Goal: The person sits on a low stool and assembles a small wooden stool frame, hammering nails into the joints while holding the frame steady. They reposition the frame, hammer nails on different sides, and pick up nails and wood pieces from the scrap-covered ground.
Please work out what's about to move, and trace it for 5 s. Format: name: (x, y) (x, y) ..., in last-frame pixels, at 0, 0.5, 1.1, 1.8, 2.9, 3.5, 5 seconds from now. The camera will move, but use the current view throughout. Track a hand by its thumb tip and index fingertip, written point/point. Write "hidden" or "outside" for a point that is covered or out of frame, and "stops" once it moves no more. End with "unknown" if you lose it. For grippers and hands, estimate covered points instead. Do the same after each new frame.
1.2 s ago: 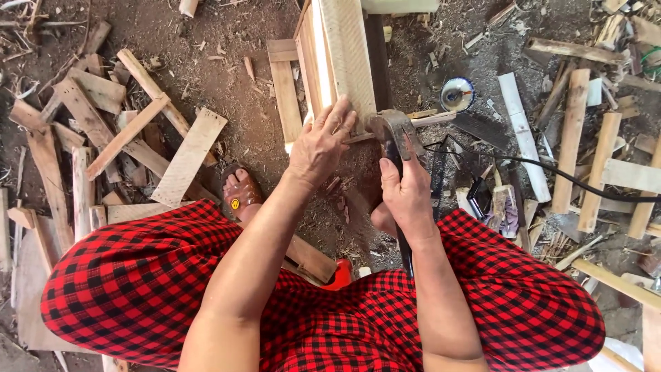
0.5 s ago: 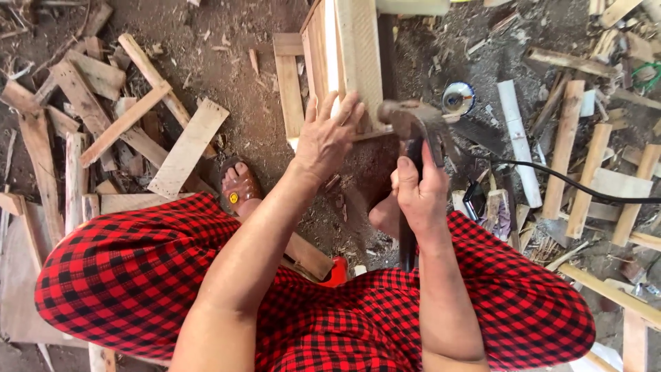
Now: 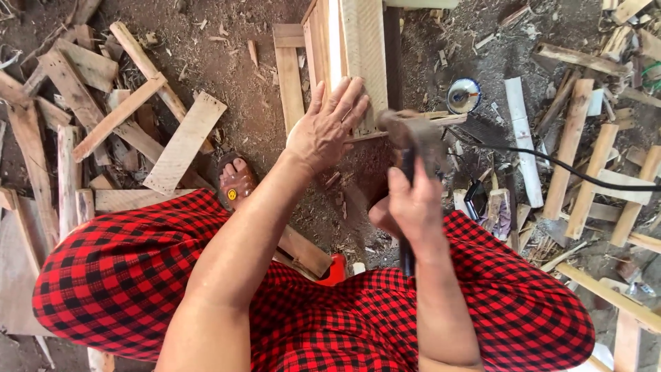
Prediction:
claw hammer with black handle: (410, 170) (395, 167) (416, 171) (405, 172) (426, 166) (399, 174) (422, 169)
left hand: (347, 146)/(365, 97) (346, 143)/(364, 95) (348, 150)/(362, 101) (368, 129)/(368, 130) (340, 139)/(356, 101) (340, 138)/(356, 97) (348, 143)/(365, 84)
right hand: (390, 167)/(396, 154) (382, 160)/(401, 136) (407, 156)/(432, 126) (397, 158)/(412, 134) (411, 154)/(440, 115) (397, 155)/(418, 118) (407, 161)/(435, 112)

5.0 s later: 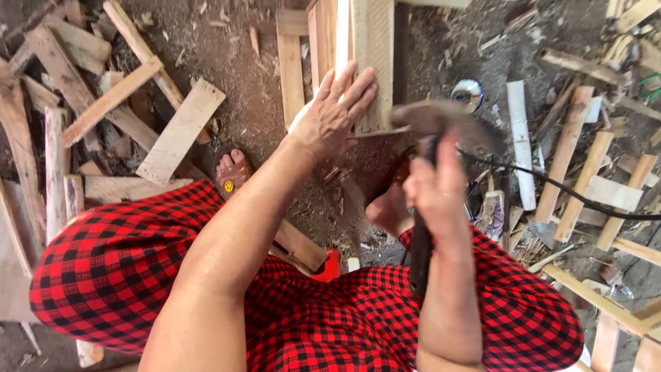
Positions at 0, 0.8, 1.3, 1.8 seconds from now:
claw hammer with black handle: (431, 174) (403, 182) (434, 169) (454, 172)
right hand: (416, 165)/(447, 117) (392, 169)/(399, 150) (419, 170)/(447, 135) (436, 172)/(482, 133)

